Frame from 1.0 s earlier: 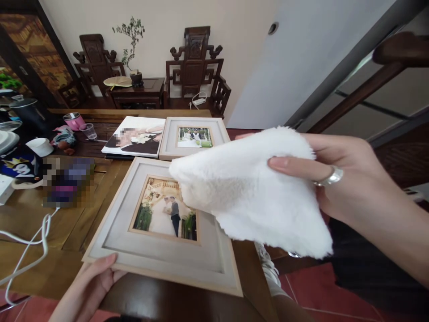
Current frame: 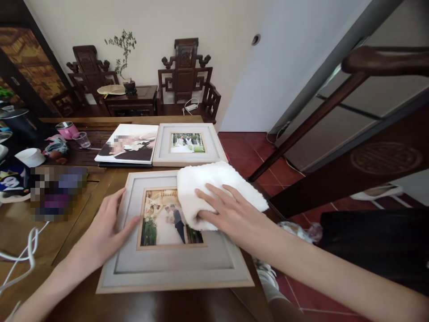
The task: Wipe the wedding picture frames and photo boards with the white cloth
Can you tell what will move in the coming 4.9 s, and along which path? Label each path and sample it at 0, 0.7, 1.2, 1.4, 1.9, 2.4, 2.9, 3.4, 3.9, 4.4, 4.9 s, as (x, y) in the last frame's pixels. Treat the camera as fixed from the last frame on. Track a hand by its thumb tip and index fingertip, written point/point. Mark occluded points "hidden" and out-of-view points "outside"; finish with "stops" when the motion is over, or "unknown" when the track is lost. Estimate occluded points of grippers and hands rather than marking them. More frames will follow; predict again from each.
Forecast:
white fluffy cloth: (214, 191) (214, 173) (207, 187) (208, 184) (211, 181) (172, 174) (222, 167) (220, 175) (245, 245) (215, 180) (210, 209)
framed wedding photo of couple under golden arch: (172, 220) (173, 217) (174, 214) (175, 215) (177, 216) (173, 216) (172, 207) (173, 206) (171, 207) stops
left hand: (138, 217)/(128, 190) (137, 195)/(150, 190) (146, 206)/(157, 194) (142, 200)/(153, 190) (148, 209)/(150, 194) (137, 199)/(150, 195) (136, 196)/(146, 195) (145, 199)/(152, 189) (146, 198)/(150, 184) stops
right hand: (218, 215)/(200, 215) (239, 188)/(208, 188) (227, 213)/(194, 205) (216, 198)/(189, 194) (216, 198)/(195, 194) (168, 188)/(158, 190) (231, 180)/(207, 180) (217, 190)/(200, 190) (222, 268)/(212, 270) (218, 202)/(196, 195) (217, 232)/(191, 225)

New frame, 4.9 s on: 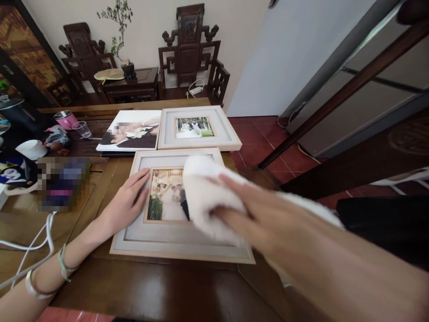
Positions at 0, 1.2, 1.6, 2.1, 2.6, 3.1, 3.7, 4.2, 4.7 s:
white fluffy cloth: (225, 197) (189, 220) (221, 146) (217, 164) (217, 192) (214, 175) (201, 167) (209, 221) (190, 164)
right hand: (233, 223)/(202, 215) (175, 263)/(172, 252) (226, 174)/(205, 174) (211, 189)/(193, 181) (202, 219)/(189, 216) (212, 206)/(189, 196) (193, 193)/(177, 185) (200, 277)/(176, 252) (179, 188)/(167, 185)

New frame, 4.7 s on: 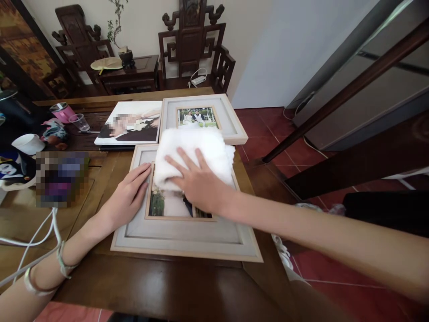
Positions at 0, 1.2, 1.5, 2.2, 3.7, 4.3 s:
white fluffy cloth: (193, 157) (184, 147) (195, 217) (169, 154) (192, 221) (276, 226)
left hand: (147, 184)/(155, 169) (147, 185)/(154, 170) (147, 184)/(153, 168) (143, 184)/(144, 155) (144, 182)/(151, 167) (152, 189)/(157, 174)
right hand: (182, 183)/(168, 180) (175, 180)/(165, 173) (184, 270)/(162, 250) (158, 185)/(146, 181) (191, 285)/(163, 264) (258, 281)/(233, 271)

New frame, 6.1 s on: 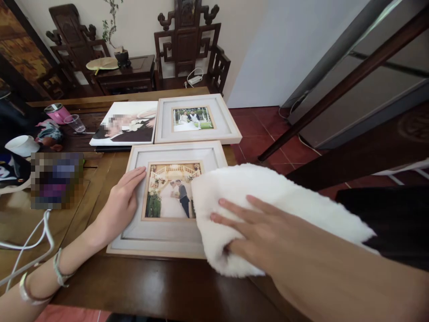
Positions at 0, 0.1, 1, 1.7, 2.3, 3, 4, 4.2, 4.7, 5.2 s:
white fluffy cloth: (261, 216) (257, 214) (220, 181) (237, 227) (214, 167) (209, 163) (209, 170) (201, 144) (220, 246) (209, 151)
left hand: (134, 188)/(149, 173) (133, 188)/(149, 172) (146, 186)/(150, 172) stops
right hand: (245, 241)/(228, 249) (249, 242)/(219, 244) (224, 206)/(195, 204) (213, 264)/(200, 252) (205, 199)/(185, 189) (197, 192)/(179, 180) (207, 199)/(178, 192) (204, 165)/(184, 168) (197, 282)/(184, 280) (209, 181)/(186, 173)

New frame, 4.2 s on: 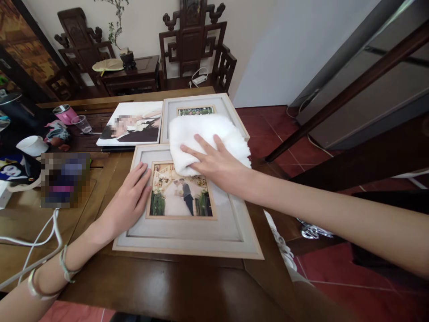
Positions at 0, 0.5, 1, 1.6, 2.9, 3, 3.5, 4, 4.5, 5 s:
white fluffy cloth: (208, 145) (228, 249) (216, 152) (217, 241) (206, 205) (206, 186) (207, 178) (200, 207) (209, 165) (207, 220)
right hand: (211, 166)/(191, 169) (205, 285)/(191, 282) (216, 182)/(192, 174) (200, 292)/(182, 276) (215, 247)/(180, 235) (211, 218)/(180, 211) (204, 217)/(181, 204) (207, 247)/(175, 237) (208, 198)/(187, 191) (208, 269)/(180, 254)

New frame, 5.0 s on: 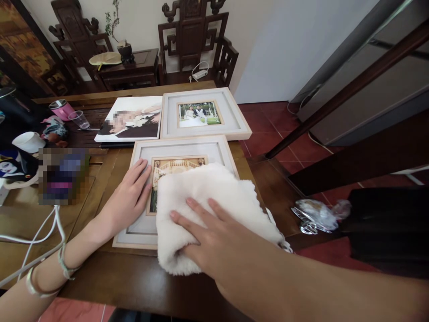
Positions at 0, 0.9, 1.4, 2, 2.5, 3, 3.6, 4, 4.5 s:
white fluffy cloth: (208, 216) (204, 206) (202, 178) (204, 214) (205, 177) (206, 189) (206, 185) (208, 171) (207, 199)
right hand: (209, 266)/(180, 251) (207, 255)/(178, 237) (203, 213)/(179, 206) (203, 267)/(179, 249) (204, 211)/(181, 204) (200, 229)/(182, 223) (204, 220)/(181, 213) (207, 209)/(184, 199) (206, 236)/(181, 229)

